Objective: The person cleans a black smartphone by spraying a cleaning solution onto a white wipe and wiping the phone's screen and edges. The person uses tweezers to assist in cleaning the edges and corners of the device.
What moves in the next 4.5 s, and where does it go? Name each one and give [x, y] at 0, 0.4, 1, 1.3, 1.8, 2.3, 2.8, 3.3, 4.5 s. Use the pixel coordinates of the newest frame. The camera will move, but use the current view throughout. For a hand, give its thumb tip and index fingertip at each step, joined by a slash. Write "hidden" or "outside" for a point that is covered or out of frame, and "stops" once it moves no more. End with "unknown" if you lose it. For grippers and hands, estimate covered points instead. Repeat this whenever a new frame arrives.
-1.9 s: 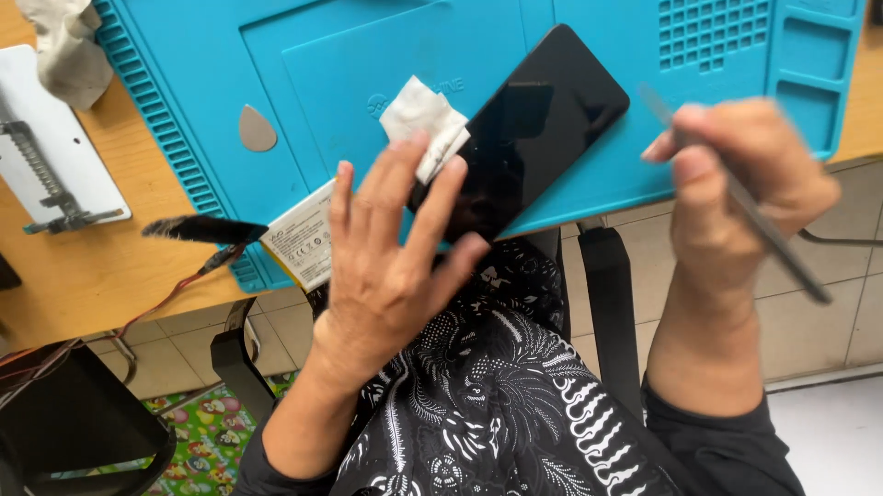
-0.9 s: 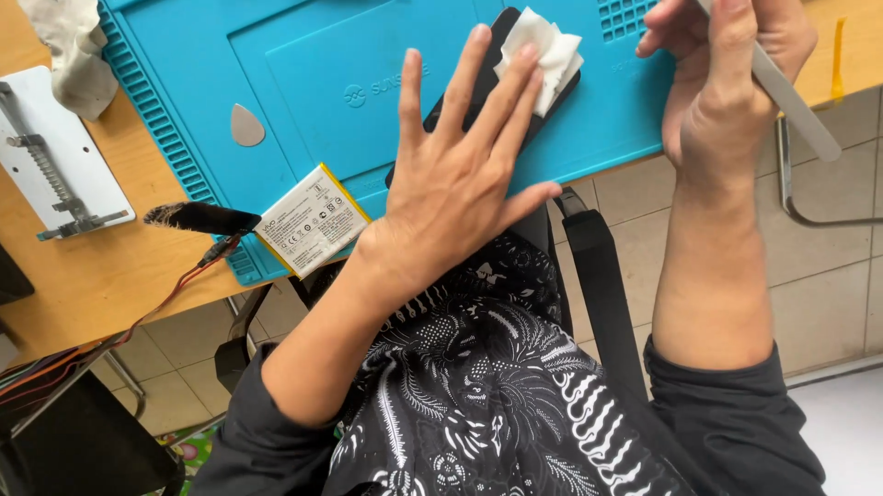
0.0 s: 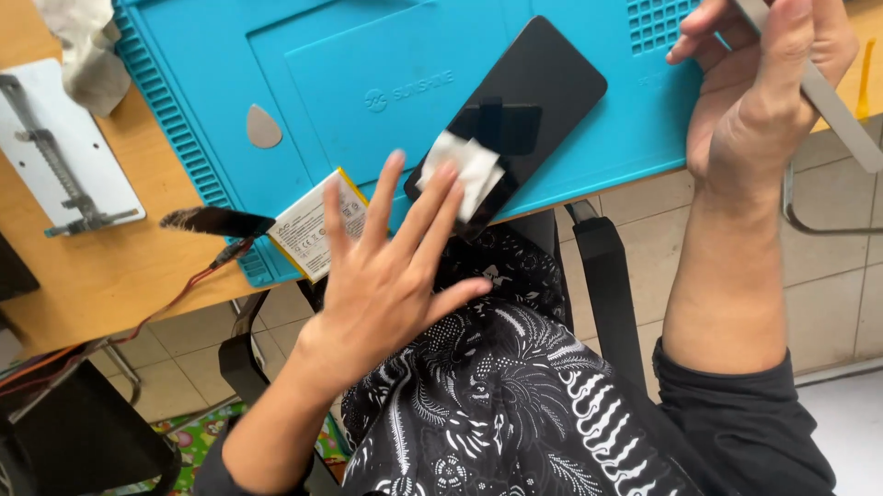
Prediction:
white wipe: [461, 174] [500, 144] [490, 159] [469, 175] [493, 92] [499, 65] [512, 53] [443, 128] [585, 226]
black smartphone: [508, 124] [508, 124] [508, 124] [508, 124] [508, 124] [508, 124] [508, 124] [508, 124] [495, 139]
metal tweezers: [804, 76] [787, 83] [791, 67] [630, 176] [630, 164] [652, 150] [676, 139] [710, 115] [346, 16]
left hand: [500, 291]/[460, 183] [522, 262]/[496, 154] [508, 261]/[485, 170] [484, 243]/[468, 185] [535, 210]/[493, 101] [531, 186]/[496, 70] [543, 180]/[512, 64] [472, 194]/[441, 135] [505, 205]/[458, 122]
right hand: outside [779, 9]/outside [789, 3]/outside [562, 139]/[558, 119] [566, 125]/[557, 104] [599, 110]/[569, 89] [640, 93]/[601, 67] [695, 60]/[653, 16] [587, 230]/[587, 206]

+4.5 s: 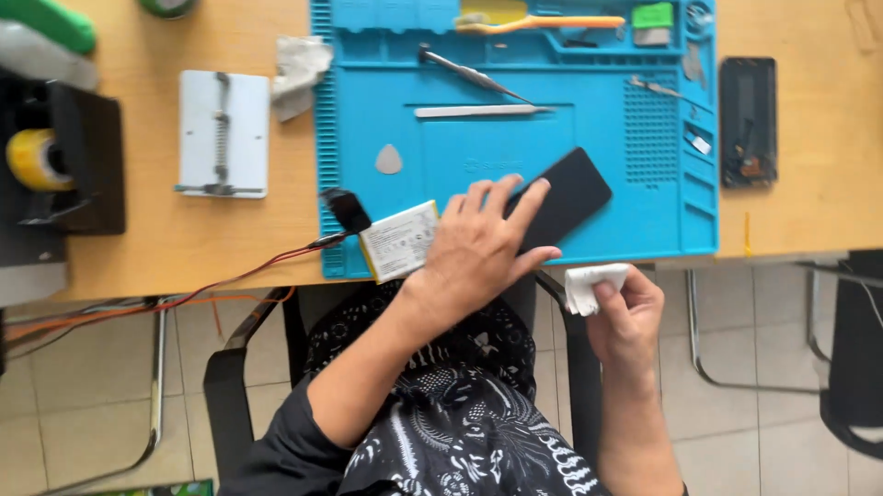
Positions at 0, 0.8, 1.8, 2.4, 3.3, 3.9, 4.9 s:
white wipe: [593, 287] [563, 186] [518, 135] [486, 173] [513, 147] [509, 153] [507, 179]
black smartphone: [549, 207] [503, 201] stops
left hand: [554, 247]/[544, 183] [542, 257]/[526, 189] [507, 271]/[506, 225] [495, 309]/[486, 267] [439, 336]/[437, 329] [411, 316]/[411, 293] [404, 334]/[417, 318]
right hand: [595, 288]/[595, 273] [551, 184]/[544, 188] [500, 201]/[518, 124] [468, 255]/[473, 179] [495, 214]/[513, 142] [473, 231]/[492, 158] [469, 275]/[490, 190]

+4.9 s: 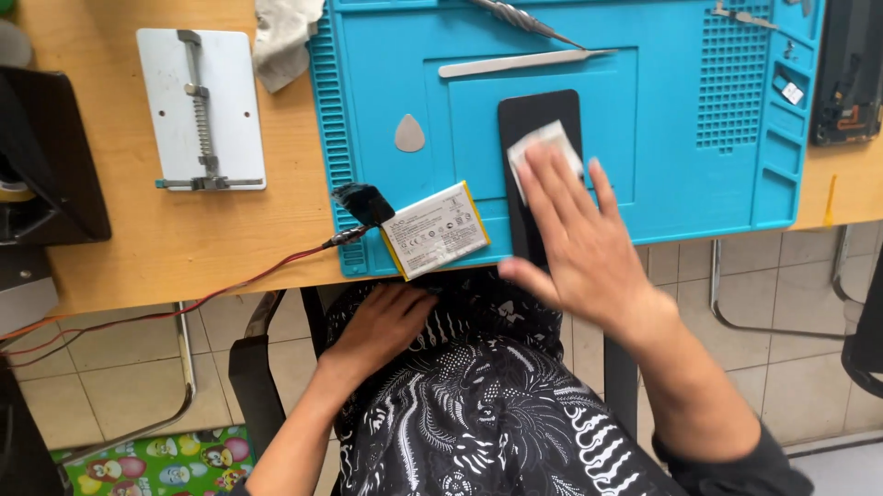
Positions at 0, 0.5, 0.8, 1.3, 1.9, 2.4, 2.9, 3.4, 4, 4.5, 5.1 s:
white wipe: [542, 154] [534, 176] [511, 102] [503, 124] [507, 136] [510, 124] [499, 121] [556, 185] [538, 176] [514, 136] [507, 162]
left hand: [421, 315]/[435, 298] [411, 296]/[416, 275] [412, 292]/[417, 272] [396, 281]/[401, 265] [399, 278]/[405, 265] [400, 270]/[406, 259] [410, 282]/[418, 268] [445, 299]/[455, 282] [410, 281]/[412, 268] [407, 278]/[402, 267] [411, 274]/[405, 263]
right hand: [497, 268]/[522, 168] [483, 285]/[511, 184] [461, 215]/[488, 113] [506, 115]/[508, 119] [511, 127]/[511, 136] [508, 115]/[521, 122] [500, 104]/[508, 113] [549, 219]/[550, 195] [500, 303]/[519, 191] [501, 257]/[495, 154] [493, 275]/[487, 164]

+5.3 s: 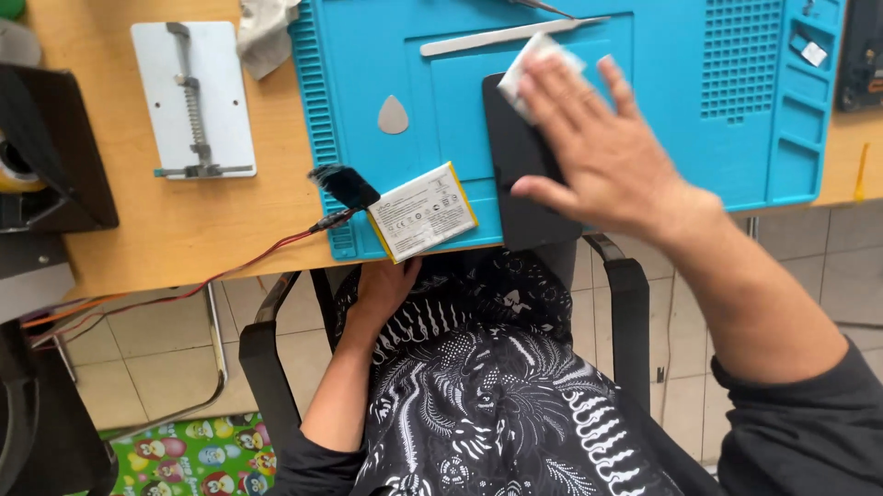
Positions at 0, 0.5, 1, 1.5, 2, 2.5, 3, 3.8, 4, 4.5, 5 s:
white wipe: [535, 70] [531, 94] [537, 69] [541, 105] [566, 150] [573, 160] [579, 136] [569, 115] [570, 78] [569, 98] [566, 112]
right hand: [515, 193]/[517, 83] [506, 229]/[510, 111] [499, 209]/[513, 84] [495, 217]/[519, 100] [516, 254]/[551, 146] [516, 263]/[558, 156] [516, 236]/[565, 132] [573, 99]/[576, 103] [573, 71]/[579, 76] [575, 85]/[577, 89] [567, 93]/[575, 97]

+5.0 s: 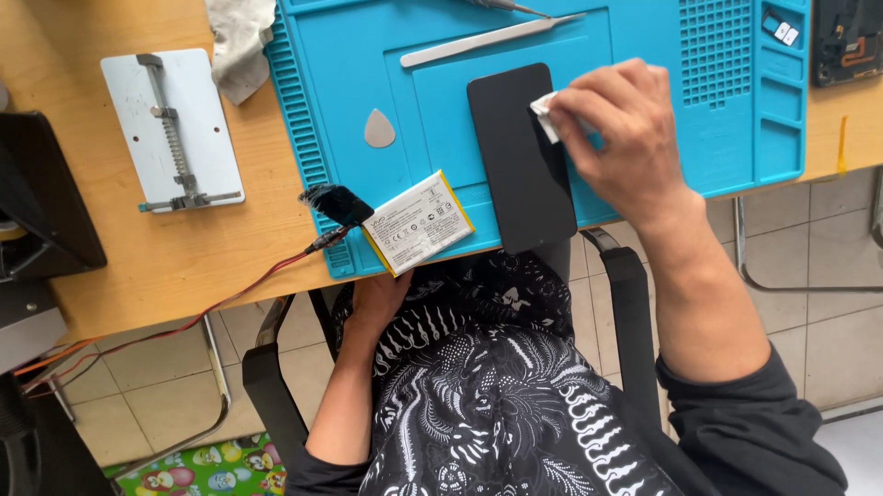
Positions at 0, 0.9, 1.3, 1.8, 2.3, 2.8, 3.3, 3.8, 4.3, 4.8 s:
white wipe: [546, 116] [479, 339] [453, 347] [461, 330] [490, 123] [520, 185] [532, 200] [538, 208] [550, 181] [550, 108]
black smartphone: [521, 157] [521, 157] [524, 162] [599, 133] [553, 186] [553, 186] [553, 186] [548, 186] [550, 180] [551, 179]
left hand: [427, 276]/[417, 266] [463, 336]/[467, 330] [442, 338]/[453, 334] [450, 333]/[460, 319] [488, 139]/[483, 119] [573, 303]/[547, 202] [586, 334]/[558, 214] [570, 329]/[557, 204] [570, 305]/[565, 178] [579, 258]/[571, 123]
right hand: [545, 97]/[554, 101] [528, 271]/[527, 267] [563, 132]/[475, 164] [599, 212]/[615, 64] [565, 206]/[607, 73] [711, 58]/[689, 33] [688, 246]/[655, 239] [605, 241]/[538, 228] [588, 256]/[548, 241] [588, 253]/[549, 245]

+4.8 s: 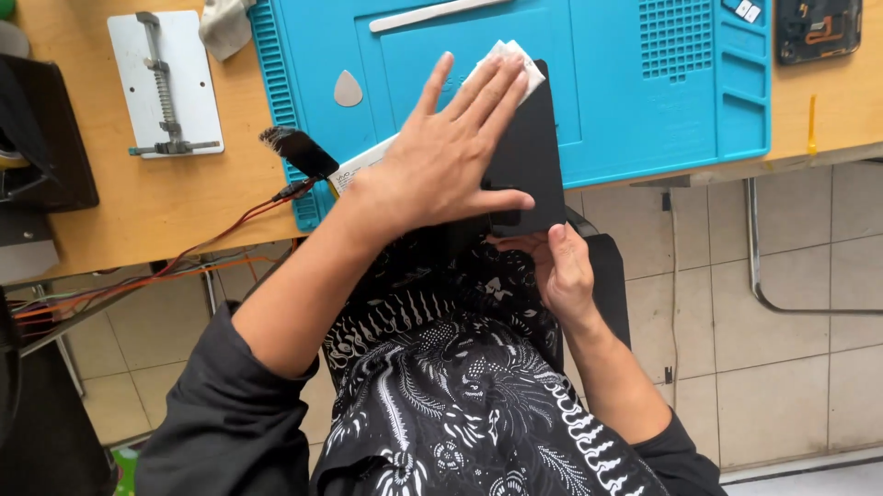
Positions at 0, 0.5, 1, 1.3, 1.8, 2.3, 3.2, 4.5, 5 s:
white wipe: [508, 72] [537, 98] [550, 163] [539, 129] [507, 160] [496, 88] [493, 153] stops
metal tweezers: [453, 8] [453, 8] [453, 8] [453, 8] [453, 8] [453, 8] [451, 7] [584, 117] [580, 120]
left hand: [536, 221]/[530, 88] [544, 261]/[560, 122] [549, 281]/[578, 154] [545, 273]/[559, 135] [534, 280]/[521, 156] [550, 214]/[515, 96] [521, 235]/[509, 161] [516, 228]/[507, 157] [516, 226]/[508, 158]
right hand: [556, 227]/[521, 221] [556, 224]/[528, 231] [555, 226]/[519, 231] [559, 227]/[534, 235] [560, 227]/[525, 233] [578, 220]/[546, 221] outside/[482, 1] [544, 97]/[530, 85] [540, 100]/[526, 90]

